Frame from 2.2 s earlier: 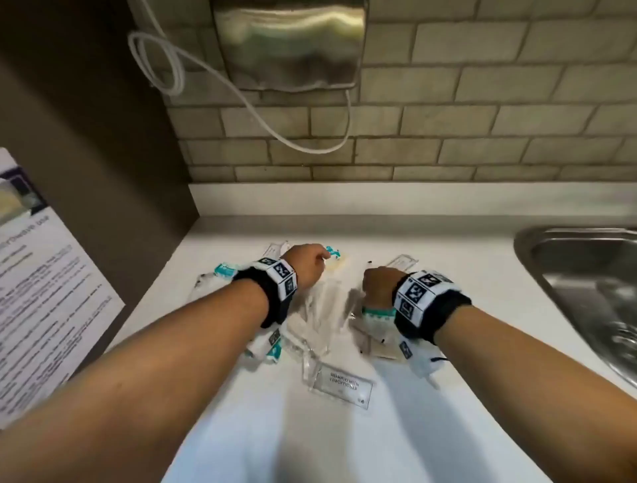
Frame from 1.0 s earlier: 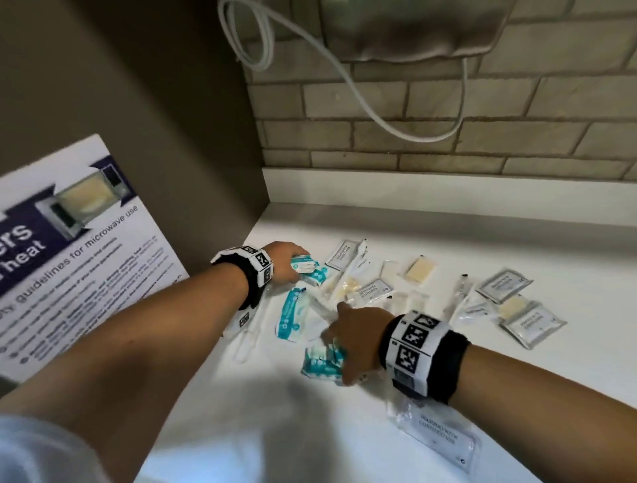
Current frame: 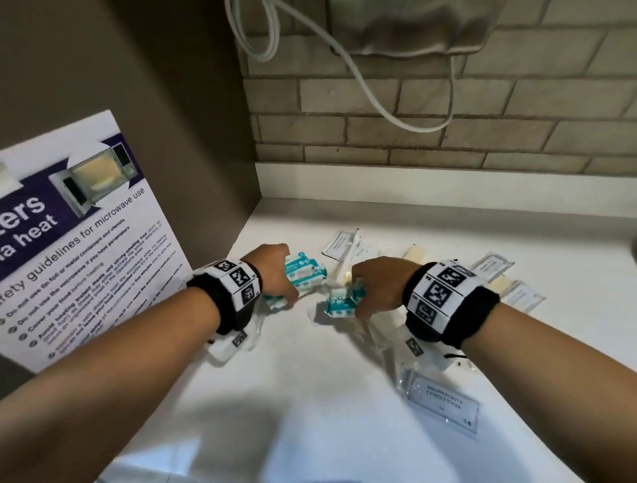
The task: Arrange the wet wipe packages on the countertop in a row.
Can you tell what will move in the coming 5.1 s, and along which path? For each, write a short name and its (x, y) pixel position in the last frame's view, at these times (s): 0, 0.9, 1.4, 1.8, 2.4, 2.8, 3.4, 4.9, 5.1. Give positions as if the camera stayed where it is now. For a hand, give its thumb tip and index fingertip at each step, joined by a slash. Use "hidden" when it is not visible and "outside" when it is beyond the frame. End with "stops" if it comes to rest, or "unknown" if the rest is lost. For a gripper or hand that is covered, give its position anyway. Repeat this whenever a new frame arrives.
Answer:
teal wet wipe pack: (299, 265) outside outside outside (632, 244) (635, 240) (625, 255) hidden hidden
teal wet wipe pack: (356, 293) outside outside outside outside outside stops
teal wet wipe pack: (340, 304) (567, 343) (568, 314) (575, 286) (573, 310) (594, 319) (587, 324) (591, 332) (609, 331)
teal wet wipe pack: (308, 282) (579, 266) (577, 277) (559, 275) (560, 289) (558, 296) (551, 301) (571, 310) (582, 304)
teal wet wipe pack: (312, 273) outside outside (624, 251) (606, 264) (597, 275) stops
left hand: (296, 303)/(287, 271) (567, 281)/(559, 246) (568, 293)/(562, 262) (562, 269)/(550, 247) (553, 275)/(547, 262) (555, 243)/(546, 251) (546, 261)/(546, 260) (560, 314)/(598, 302) (570, 316)/(608, 289)
right hand: (356, 313)/(360, 295) (601, 358)/(585, 329) (605, 326)/(589, 299) (596, 330)/(588, 289) (601, 360)/(586, 328) (589, 300)/(578, 285) (588, 310)/(571, 291) (601, 329)/(599, 309) (616, 329)/outside

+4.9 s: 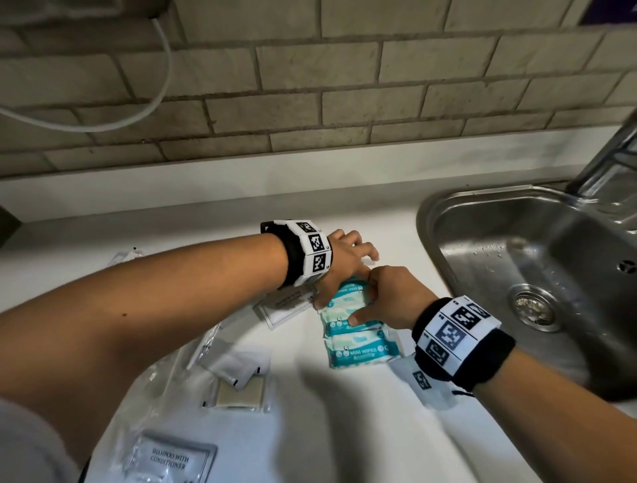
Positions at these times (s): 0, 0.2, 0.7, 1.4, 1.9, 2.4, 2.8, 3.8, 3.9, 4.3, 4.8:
teal wet wipe pack: hidden hidden (335, 268) (335, 268) (335, 268) (337, 258) stops
teal wet wipe pack: (361, 350) (361, 350) (361, 350) (361, 350) (361, 350) (361, 350) (361, 350) (361, 350) (361, 350) (369, 404) (354, 381)
teal wet wipe pack: (348, 323) (356, 321) (351, 331) (365, 332) (365, 332) (365, 332) (365, 332) (365, 332) (365, 332) (362, 333) (344, 321)
teal wet wipe pack: (347, 297) (351, 290) (338, 232) (336, 290) (325, 305) (329, 305) (324, 296) (339, 296) stops
white shampoo sachet: (284, 307) (284, 307) (284, 307) (284, 307) (268, 300) hidden hidden hidden hidden (236, 311) (236, 311)
left hand: (322, 311)/(367, 283) (328, 312)/(370, 271) (344, 270)/(353, 216) (340, 282)/(323, 274) (270, 307)/(266, 269) (329, 253)/(331, 233) (323, 247)/(326, 236) (317, 259)/(306, 266) (324, 271)/(311, 279) (360, 357)/(335, 332) (340, 352)/(315, 332)
right hand: (351, 321)/(358, 295) (361, 318)/(374, 290) (353, 332)/(370, 311) (346, 309)/(344, 281) (338, 296)/(333, 285) (340, 306)/(326, 292) (332, 295)/(329, 278) (349, 265)/(354, 248) (351, 280)/(360, 265) (371, 371)/(377, 331) (361, 355)/(365, 310)

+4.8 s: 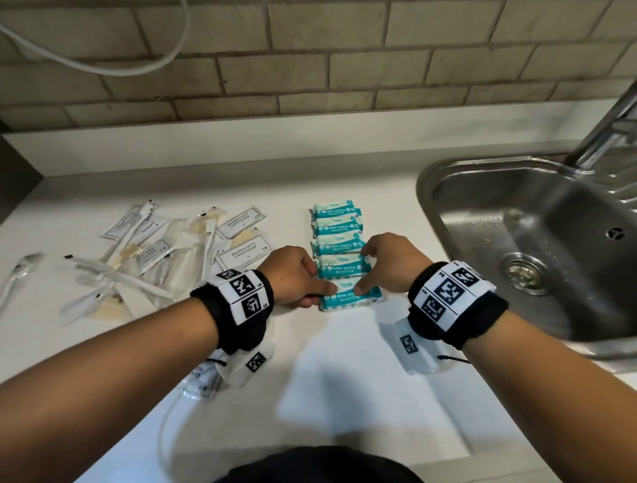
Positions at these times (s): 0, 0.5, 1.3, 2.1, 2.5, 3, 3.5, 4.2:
teal wet wipe pack: (335, 210) (335, 210) (335, 205) (335, 194) stops
teal wet wipe pack: (349, 295) (350, 285) (333, 284) (335, 269) (343, 267) stops
teal wet wipe pack: (343, 266) (343, 259) (329, 257) (330, 242) (339, 235) stops
teal wet wipe pack: (338, 245) (338, 245) (324, 234) (323, 218) (332, 211) (332, 211) (335, 215) (339, 217)
teal wet wipe pack: (336, 227) (336, 227) (336, 227) (336, 227) (336, 227) (332, 217) (335, 212) (335, 204)
left hand: (338, 289)/(316, 274) (339, 278)/(315, 261) (335, 197)/(342, 196) (329, 189)/(340, 190) (317, 178)/(325, 169) (318, 202)/(314, 199) (323, 208)/(314, 214) (329, 227)/(319, 223)
right hand: (357, 292)/(363, 256) (356, 279)/(360, 246) (345, 292)/(323, 242) (345, 275)/(323, 230) (328, 260)/(326, 220) (352, 203)/(351, 203) (346, 214)/(361, 216) (352, 230)/(359, 229)

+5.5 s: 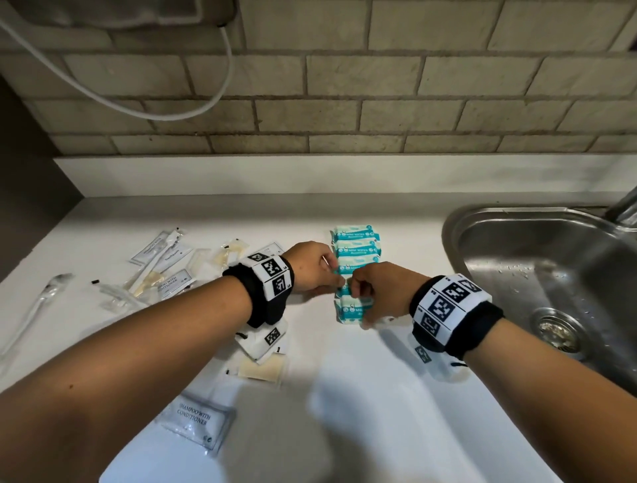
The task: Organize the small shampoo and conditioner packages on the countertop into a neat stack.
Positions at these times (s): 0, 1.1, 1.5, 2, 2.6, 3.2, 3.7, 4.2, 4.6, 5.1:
teal wet wipe pack: (345, 289) hidden hidden (366, 284) stops
white shampoo sachet: (195, 420) (195, 420) (195, 420) (195, 420) (182, 416) (157, 284) (179, 298) (135, 253) (103, 244) (81, 248)
white shampoo sachet: (269, 251) (268, 253) (229, 249) (168, 312) (101, 296) (61, 248) (88, 243) (85, 250) (96, 255) (69, 256)
white shampoo sachet: hidden (257, 278) (185, 272) (156, 310) (98, 300) (56, 248) (85, 243) (82, 250) (94, 257) (65, 256)
white shampoo sachet: (174, 284) hidden hidden hidden hidden hidden (185, 299) (143, 254) (114, 247) (80, 249)
left hand: (345, 281)/(337, 268) (252, 291)/(253, 276) (176, 276)/(185, 260) (156, 308)/(159, 297) (86, 294)/(90, 279) (33, 251)/(43, 234) (66, 246)/(74, 229) (63, 253)/(71, 238) (90, 233)/(98, 235) (57, 242)/(46, 241)
right hand: (362, 326)/(357, 300) (281, 271)/(280, 249) (232, 250)/(233, 237) (166, 337)/(193, 291) (190, 440)/(182, 419) (153, 290)/(163, 279) (186, 290)/(174, 281) (133, 271)/(123, 250) (91, 262)/(98, 234) (143, 249)/(141, 243)

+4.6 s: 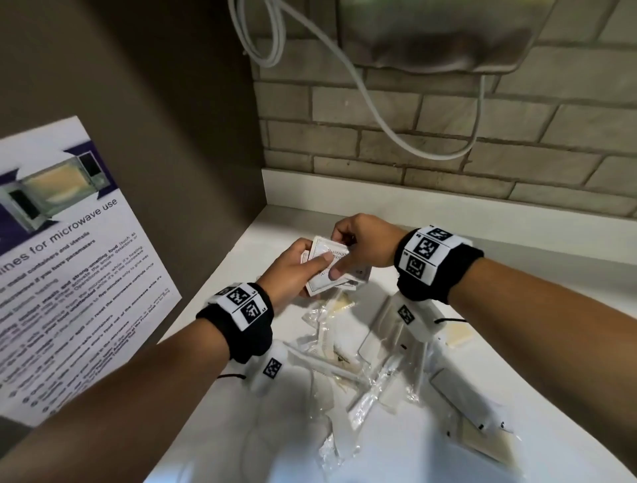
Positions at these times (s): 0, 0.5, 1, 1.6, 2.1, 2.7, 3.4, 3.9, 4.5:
white shampoo sachet: (326, 261) (297, 258) (292, 251) (375, 288) (402, 305) (369, 287) (373, 271) (401, 280) (518, 429)
white shampoo sachet: (323, 271) (292, 264) (287, 257) (376, 293) (405, 309) (370, 289) (374, 272) (404, 281) (528, 437)
white shampoo sachet: (323, 273) (292, 265) (287, 258) (376, 295) (405, 312) (370, 292) (373, 274) (404, 283) (528, 437)
white shampoo sachet: (336, 266) (297, 258) (292, 251) (376, 290) (405, 309) (370, 289) (374, 272) (404, 281) (528, 437)
white shampoo sachet: hidden hidden (322, 261) (383, 281) (405, 305) (371, 287) (376, 269) (405, 278) (523, 433)
wrapped cream soap bar: (488, 442) (488, 442) (488, 442) (488, 442) (440, 417) (390, 390) (394, 396) stops
wrapped cream soap bar: (457, 329) (457, 329) (457, 329) (457, 329) (457, 329) (457, 329) (424, 326) (399, 324) (413, 331)
plain white flat packet: (465, 398) (465, 398) (465, 398) (465, 398) (448, 389) (368, 344) (371, 352) stops
left hand: (330, 252)/(326, 253) (288, 251)/(281, 248) (281, 243)/(277, 242) (373, 246)/(380, 257) (399, 293)/(394, 280) (361, 275)/(358, 264) (366, 258)/(363, 247) (396, 265)/(393, 253) (534, 446)/(538, 417)
right hand: (330, 279)/(335, 254) (335, 268)/(328, 260) (333, 262)/(331, 253) (378, 287)/(397, 259) (451, 443)/(475, 372) (372, 378)/(390, 349) (376, 337)/(391, 311) (415, 328)/(412, 286) (547, 480)/(551, 433)

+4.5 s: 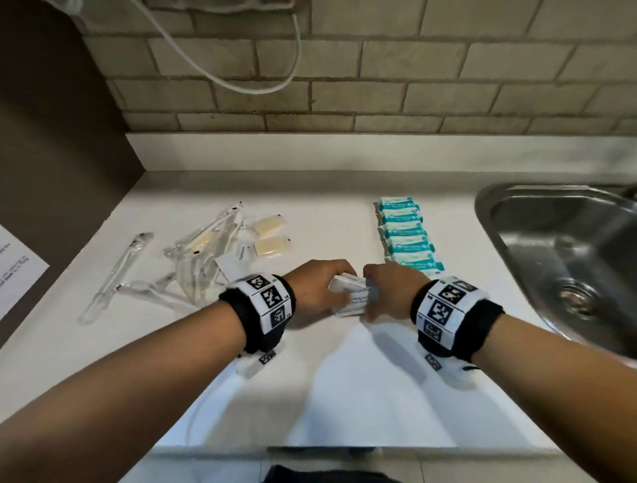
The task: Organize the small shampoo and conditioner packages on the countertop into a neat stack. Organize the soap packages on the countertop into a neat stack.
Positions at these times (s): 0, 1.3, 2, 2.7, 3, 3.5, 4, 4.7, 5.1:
white shampoo sachet: (350, 295) (354, 295) (354, 285) (343, 199) (339, 207) stops
white shampoo sachet: (350, 295) (354, 295) (354, 285) (343, 199) (339, 207) stops
white shampoo sachet: (350, 295) (354, 295) (354, 285) (343, 199) (339, 207) stops
white shampoo sachet: (350, 295) (354, 295) (354, 285) (343, 199) (339, 207) stops
white shampoo sachet: (350, 295) (354, 295) (354, 285) (343, 199) (339, 207) stops
left hand: (350, 297)/(356, 279) (339, 302)/(343, 285) (337, 292)/(337, 278) (334, 198)/(318, 189) (330, 205)/(320, 197) (329, 206)/(323, 192) (329, 220)/(328, 211) (285, 198)/(290, 198) (274, 253)/(268, 242)
right hand: (363, 318)/(367, 289) (368, 308)/(366, 296) (371, 298)/(368, 288) (360, 206)/(361, 200) (352, 211)/(354, 213) (351, 209)/(353, 206) (353, 222)/(345, 208) (312, 229)/(303, 206) (273, 292)/(276, 289)

